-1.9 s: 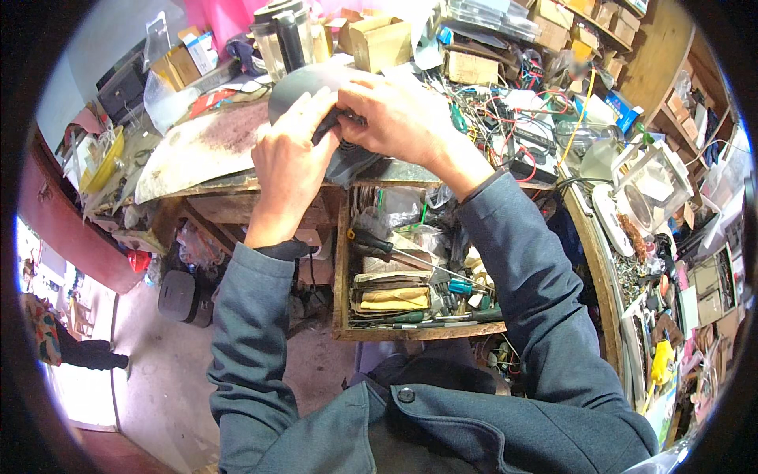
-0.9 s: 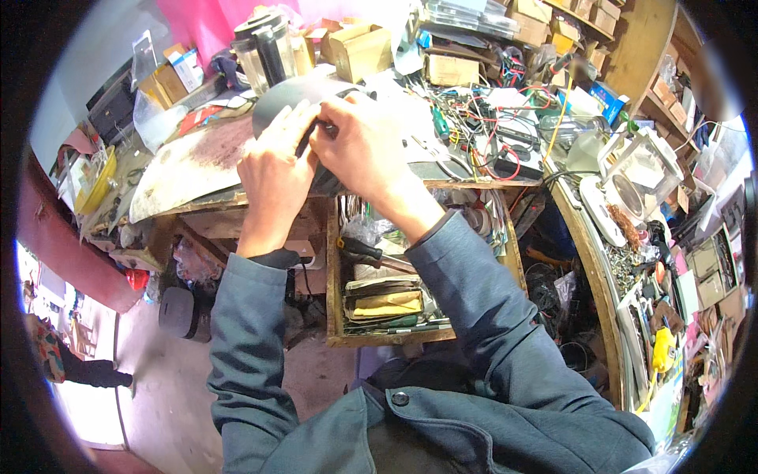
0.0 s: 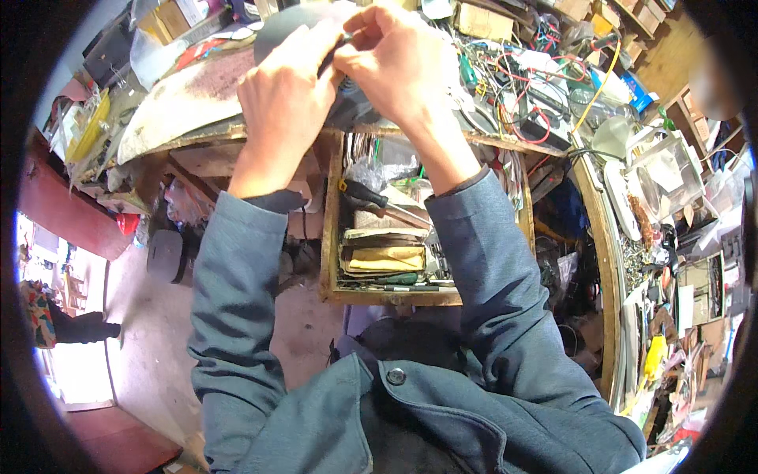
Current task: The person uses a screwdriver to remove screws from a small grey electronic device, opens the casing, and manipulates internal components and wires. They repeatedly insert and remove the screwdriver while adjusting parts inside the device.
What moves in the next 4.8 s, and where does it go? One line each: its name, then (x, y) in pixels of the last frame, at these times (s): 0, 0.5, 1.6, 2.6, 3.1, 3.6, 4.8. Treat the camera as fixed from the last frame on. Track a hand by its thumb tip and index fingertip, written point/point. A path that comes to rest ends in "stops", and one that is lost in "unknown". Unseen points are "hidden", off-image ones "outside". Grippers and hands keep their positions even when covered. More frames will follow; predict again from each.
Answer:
grey blender base: (322, 53) (315, 45) (341, 53) (343, 61) (343, 57) stops
left hand: (335, 55)/(342, 22) (342, 59)/(342, 26) (350, 60)/(340, 29) (341, 58)/(335, 28) stops
right hand: (341, 51)/(351, 30) (348, 58)/(356, 34) (398, 103)/(397, 92) (352, 138)/(349, 122) (347, 137)/(355, 125) (346, 136)/(351, 118) (343, 144)/(342, 124)

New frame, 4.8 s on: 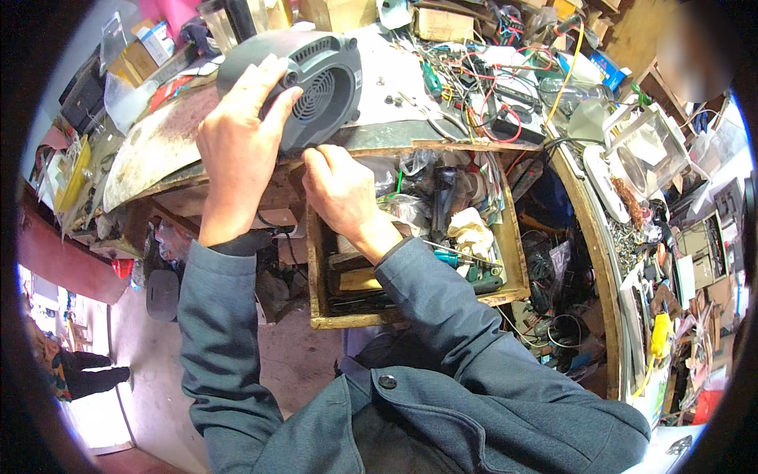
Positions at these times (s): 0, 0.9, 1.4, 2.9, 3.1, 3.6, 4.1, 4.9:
left hand: (293, 92)/(281, 60) (299, 92)/(286, 64) (300, 88)/(290, 61) (268, 100)/(262, 68) (268, 100)/(262, 68) (269, 98)/(262, 66) (267, 96)/(260, 64) (263, 103)/(255, 72)
right hand: (312, 172)/(308, 154) (319, 165)/(321, 151) (387, 114)/(389, 103) (353, 122)/(351, 113) (352, 124)/(358, 115) (357, 121)/(352, 106) (350, 118)/(361, 118) (356, 126)/(354, 112)

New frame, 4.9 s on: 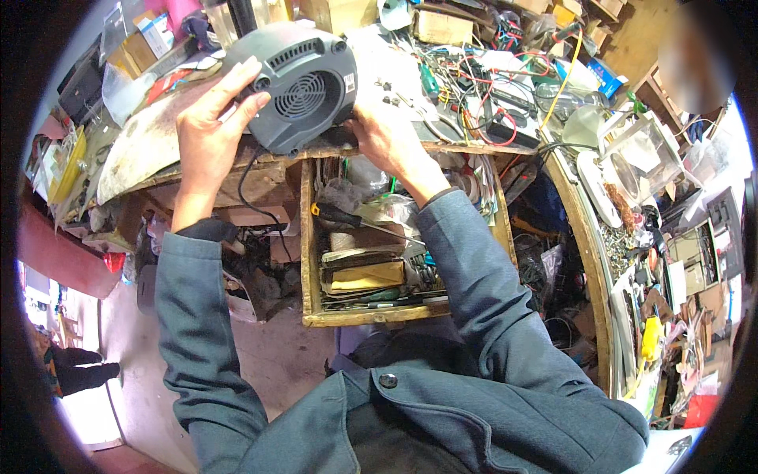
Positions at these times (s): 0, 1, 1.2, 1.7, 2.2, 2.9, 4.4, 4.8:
long black-handled screwdriver: (362, 223) (362, 223) (362, 223) (362, 223) (362, 223) (362, 223) (349, 223) (413, 177)
left hand: (263, 98)/(257, 66) (263, 98)/(254, 66) (260, 97)/(253, 64) (266, 92)/(259, 59) (264, 95)/(257, 64) (261, 96)/(256, 67) (259, 88)/(251, 62) (274, 105)/(257, 49)
right hand: (354, 125)/(352, 111) (347, 121)/(353, 109) (344, 119)/(351, 108) (344, 123)/(350, 109) (346, 127)/(351, 111) (345, 131)/(351, 114) (345, 222)/(346, 214) (397, 167)/(394, 121)

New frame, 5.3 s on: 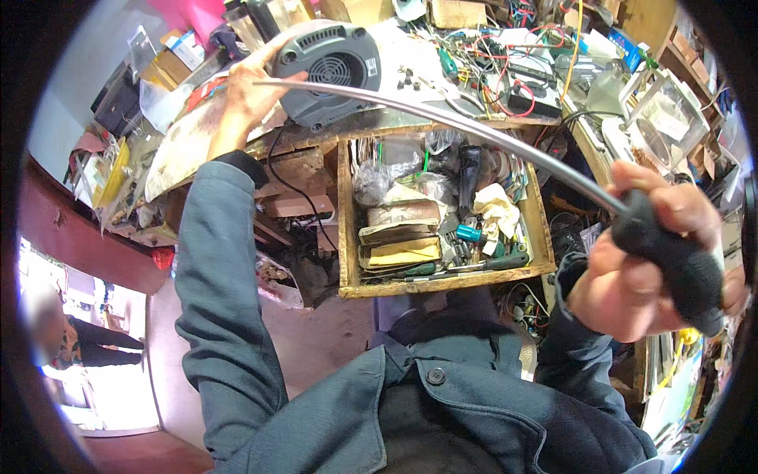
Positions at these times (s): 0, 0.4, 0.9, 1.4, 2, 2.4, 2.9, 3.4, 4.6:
long black-handled screwdriver: (610, 203) (518, 164) (491, 150) (517, 179) (541, 153) (545, 145) (545, 149) (530, 171) (519, 183)
left hand: (300, 76)/(291, 35) (304, 71)/(291, 32) (309, 71)/(293, 33) (327, 73)/(310, 38) (334, 73)/(317, 39) (340, 63)/(322, 33) (334, 69)/(312, 48) (324, 75)/(304, 53) (306, 75)/(335, 60)
right hand: (674, 243)/(703, 174) (596, 207)/(628, 165) (550, 180)/(588, 149) (569, 239)/(538, 175) (648, 211)/(607, 156) (626, 220)/(623, 157) (595, 228)/(646, 179) (603, 242)/(628, 197) (545, 246)/(565, 243)

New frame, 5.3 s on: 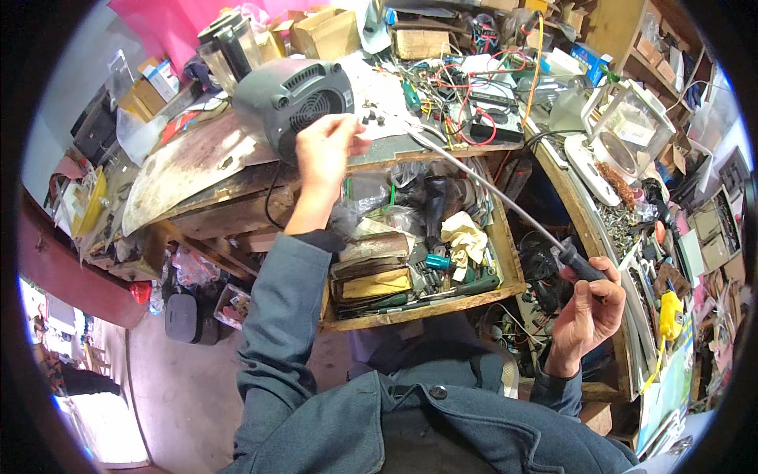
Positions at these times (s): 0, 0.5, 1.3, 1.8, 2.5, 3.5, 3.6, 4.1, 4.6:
long black-handled screwdriver: (552, 239) (547, 237) (497, 165) (492, 171) (458, 215) (505, 153) (518, 141) (506, 152) (503, 165)
left hand: (354, 115)/(359, 118) (386, 116)/(385, 116) (265, 111)/(256, 72) (267, 112)/(256, 73) (273, 115)/(265, 74) stops
right hand: (578, 282)/(591, 286) (575, 279)/(587, 279) (526, 211)/(543, 201) (516, 222)/(547, 213) (471, 274)/(496, 255) (555, 191)/(567, 157) (563, 196)/(581, 161) (556, 197)/(581, 161) (558, 210)/(575, 169)

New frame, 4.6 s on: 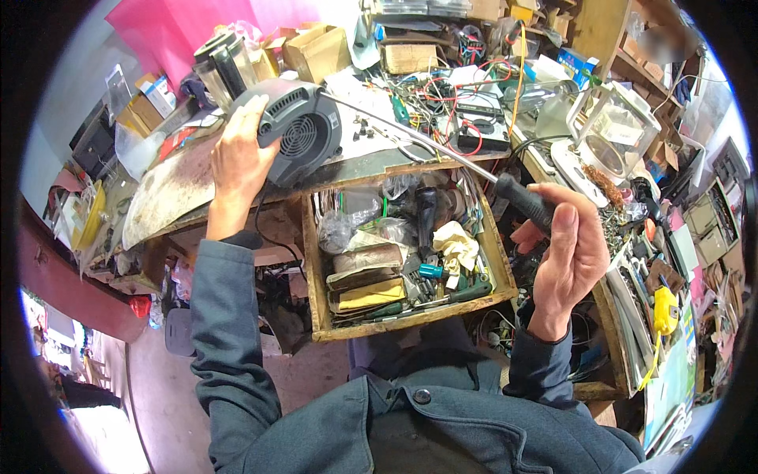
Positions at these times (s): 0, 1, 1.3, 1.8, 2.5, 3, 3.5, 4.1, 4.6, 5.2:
long black-handled screwdriver: (487, 175) (485, 176) (481, 188) (512, 202) (538, 226) (453, 271) (432, 270) (421, 283) (430, 275) (429, 275)
left hand: (274, 133)/(262, 96) (328, 128)/(330, 121) (311, 105)/(329, 98) (316, 103)/(333, 96) (382, 136)/(379, 128) (312, 194)/(325, 188) (308, 187)/(319, 182) (308, 189)/(320, 186) (307, 185)/(321, 186) (311, 187)/(325, 189)
right hand: (541, 215)/(556, 176) (522, 232)/(548, 193) (510, 235)/(531, 208) (537, 251)/(546, 255) (554, 269)/(564, 271) (482, 310)/(487, 307) (462, 310)/(464, 299) (442, 317)/(429, 279) (497, 287)/(465, 278) (458, 315)/(469, 298)

